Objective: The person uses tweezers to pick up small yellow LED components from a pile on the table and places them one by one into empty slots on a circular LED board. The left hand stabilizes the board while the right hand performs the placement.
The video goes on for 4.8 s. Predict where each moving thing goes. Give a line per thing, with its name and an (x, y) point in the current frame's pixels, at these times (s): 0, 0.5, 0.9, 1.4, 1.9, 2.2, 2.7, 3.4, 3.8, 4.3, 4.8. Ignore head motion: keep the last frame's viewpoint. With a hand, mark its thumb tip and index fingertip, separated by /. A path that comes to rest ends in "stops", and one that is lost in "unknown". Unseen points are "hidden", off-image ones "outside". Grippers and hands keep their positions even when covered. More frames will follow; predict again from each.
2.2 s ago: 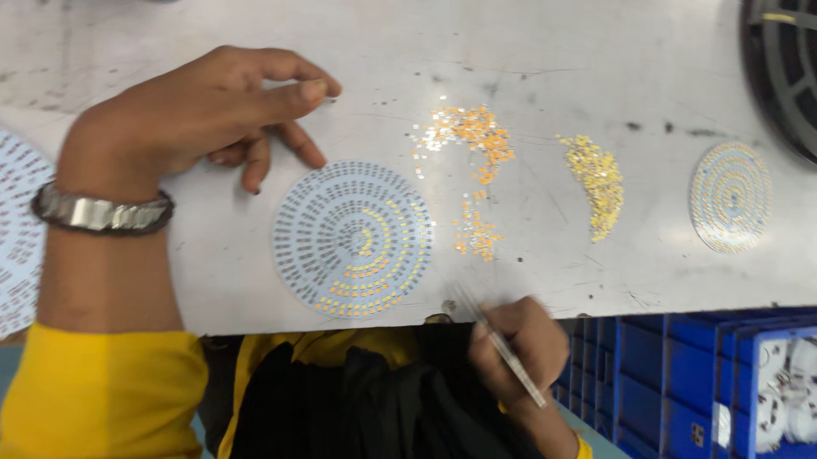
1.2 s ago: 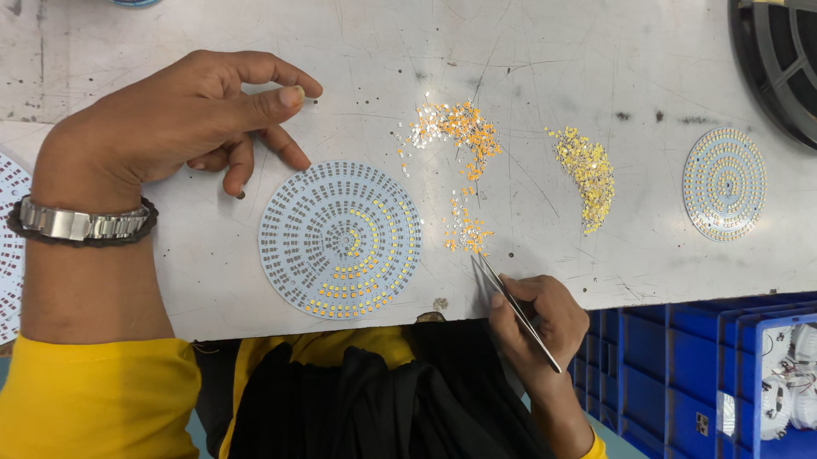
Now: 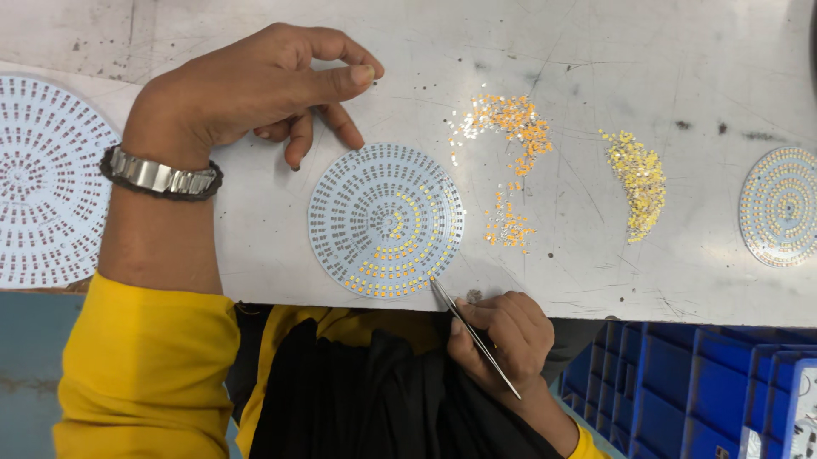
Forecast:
metal tweezers: (476, 339) (555, 318) (553, 319) (473, 323) (462, 338) (454, 332) (453, 332) (524, 278) (520, 278) (521, 282) (491, 302)
left hand: (369, 81)/(370, 79) (349, 83)/(359, 86) (352, 85)/(360, 86) (369, 81)/(372, 77) (368, 81)/(373, 80) (371, 81)/(376, 80) stops
right hand: (454, 316)/(468, 311) (536, 295)/(547, 293) (534, 294)/(544, 292) (449, 304)/(460, 295) (439, 313)/(451, 305) (436, 309)/(448, 305) (435, 305)/(447, 304) (502, 255)/(512, 250) (497, 259)/(510, 248) (498, 264)/(508, 250) (463, 288)/(471, 276)

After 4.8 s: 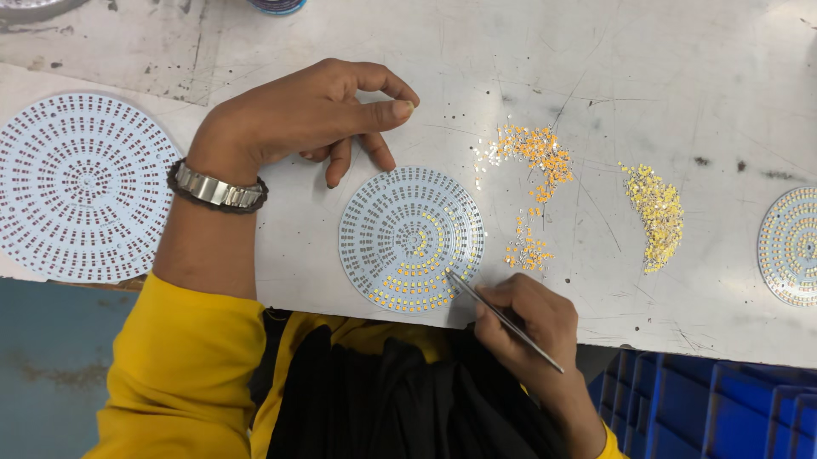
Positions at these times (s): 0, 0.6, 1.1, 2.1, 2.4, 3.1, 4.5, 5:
metal tweezers: (507, 323) (522, 305) (562, 285) (572, 290) (563, 295) (503, 332) (556, 312) (531, 349)
right hand: (479, 307)/(487, 296) (492, 294)/(497, 280) (547, 269)/(549, 259) (551, 265)/(553, 259) (543, 273)/(545, 265) (474, 316)/(484, 304) (536, 289)/(544, 285) (495, 324)/(508, 321)

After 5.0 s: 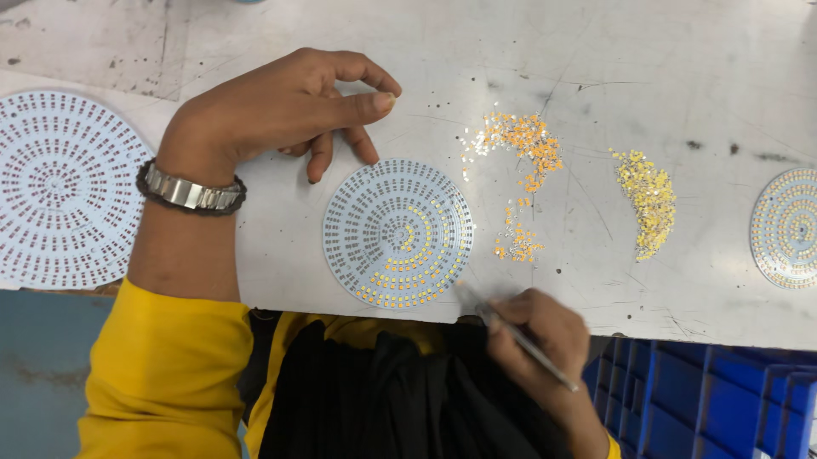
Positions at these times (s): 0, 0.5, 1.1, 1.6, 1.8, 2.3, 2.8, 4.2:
metal tweezers: (523, 340) (499, 344) (519, 335) (523, 328) (523, 322) (522, 326) (584, 284) (541, 344)
left hand: (390, 105)/(392, 96) (391, 107)/(393, 93) (395, 107)/(396, 97) (410, 108)/(403, 104) (414, 111)/(404, 105) (415, 110)/(405, 102) (411, 111)/(402, 105) (394, 114)/(393, 95)
right hand: (487, 316)/(500, 312) (473, 320)/(486, 316) (495, 314)/(502, 306) (494, 309)/(501, 302) (498, 306)/(503, 297) (495, 310)/(503, 300) (607, 291)/(591, 302) (513, 322)/(527, 312)

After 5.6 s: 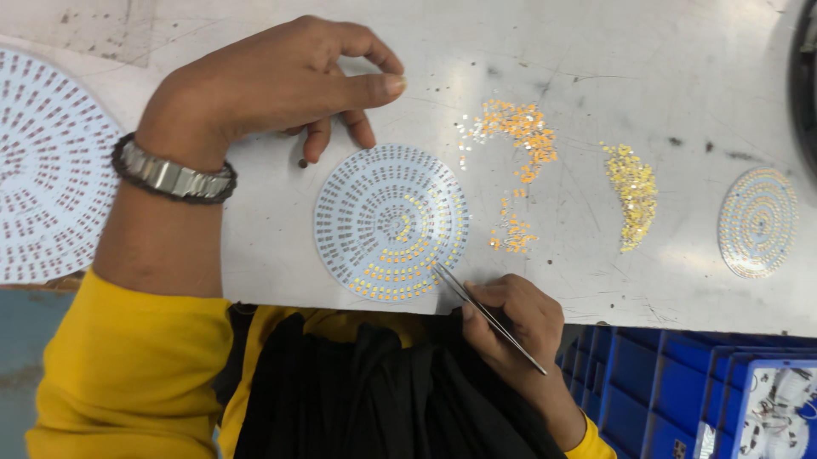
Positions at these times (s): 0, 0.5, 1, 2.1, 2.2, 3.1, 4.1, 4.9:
metal tweezers: (492, 319) (542, 303) (537, 302) (496, 310) (510, 311) (536, 298) (503, 324) (537, 296)
left hand: (397, 90)/(393, 82) (395, 96)/(386, 80) (384, 96)/(379, 80) (396, 92)/(393, 80) (396, 92)/(393, 80) (380, 97)/(381, 81) (392, 95)/(391, 78) (385, 97)/(383, 79)
right hand: (464, 305)/(478, 296) (522, 283)/(528, 274) (514, 283)/(524, 273) (468, 296)/(474, 281) (478, 298)/(486, 283) (506, 279)/(514, 270) (475, 307)/(486, 298) (512, 278)/(521, 269)

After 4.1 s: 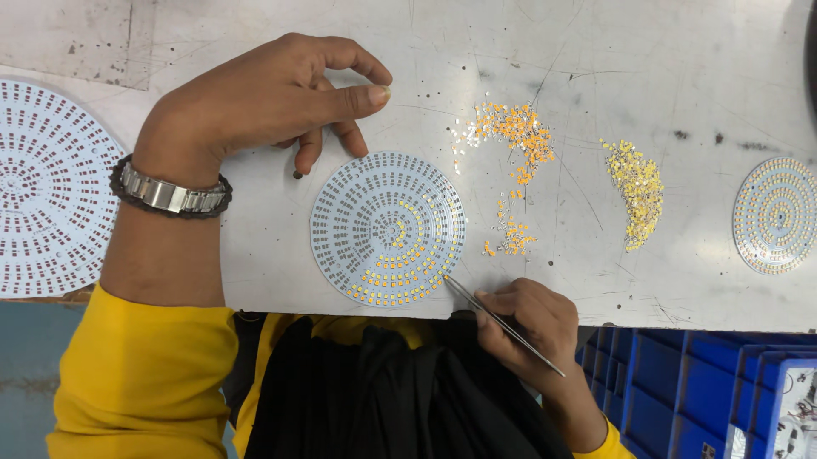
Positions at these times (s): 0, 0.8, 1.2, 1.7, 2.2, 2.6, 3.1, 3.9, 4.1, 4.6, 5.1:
metal tweezers: (506, 326) (541, 298) (540, 300) (543, 297) (542, 297) (526, 306) (514, 313) (541, 302) stops
right hand: (477, 310)/(488, 300) (516, 280)/(524, 271) (511, 282)/(520, 273) (515, 279)/(523, 272) (515, 278)/(524, 269) (494, 300)/(499, 286) (482, 306)/(490, 291) (514, 288)/(522, 279) (510, 288)/(517, 273) stops

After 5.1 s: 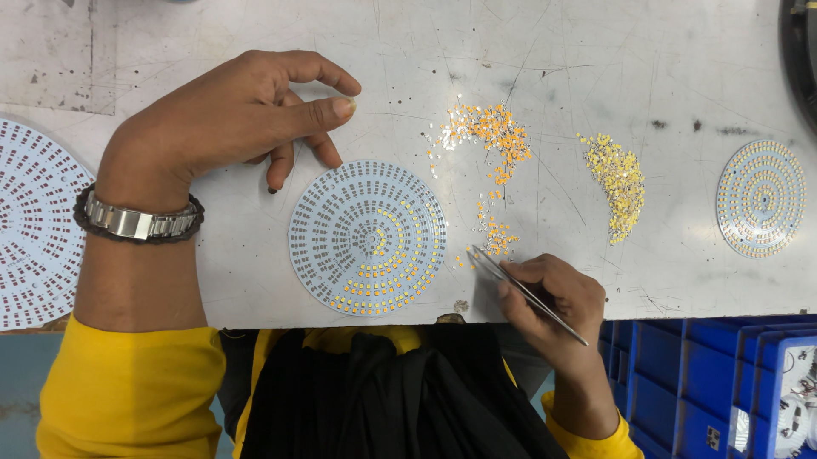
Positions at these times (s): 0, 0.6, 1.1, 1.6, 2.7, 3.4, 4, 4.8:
metal tweezers: (530, 296) (527, 304) (514, 301) (527, 294) (539, 287) (534, 297) (494, 289) (533, 313)
partly filled circular LED board: (368, 237) (368, 237) (368, 237) (368, 237) (368, 237) (368, 237) (368, 237) (368, 267)
left hand: (348, 117)/(351, 93) (353, 115)/(354, 93) (354, 115)/(353, 93) (353, 115)/(354, 93) (354, 114)/(355, 95) (351, 114)/(353, 95) (363, 110)/(366, 86) (393, 164)/(413, 141)
right hand: (502, 282)/(509, 270) (492, 296)/(496, 284) (483, 297)/(489, 283) (498, 288)/(504, 274) (505, 284)/(508, 270) (502, 291)/(504, 279) (463, 286)/(466, 271) (505, 298)/(513, 287)

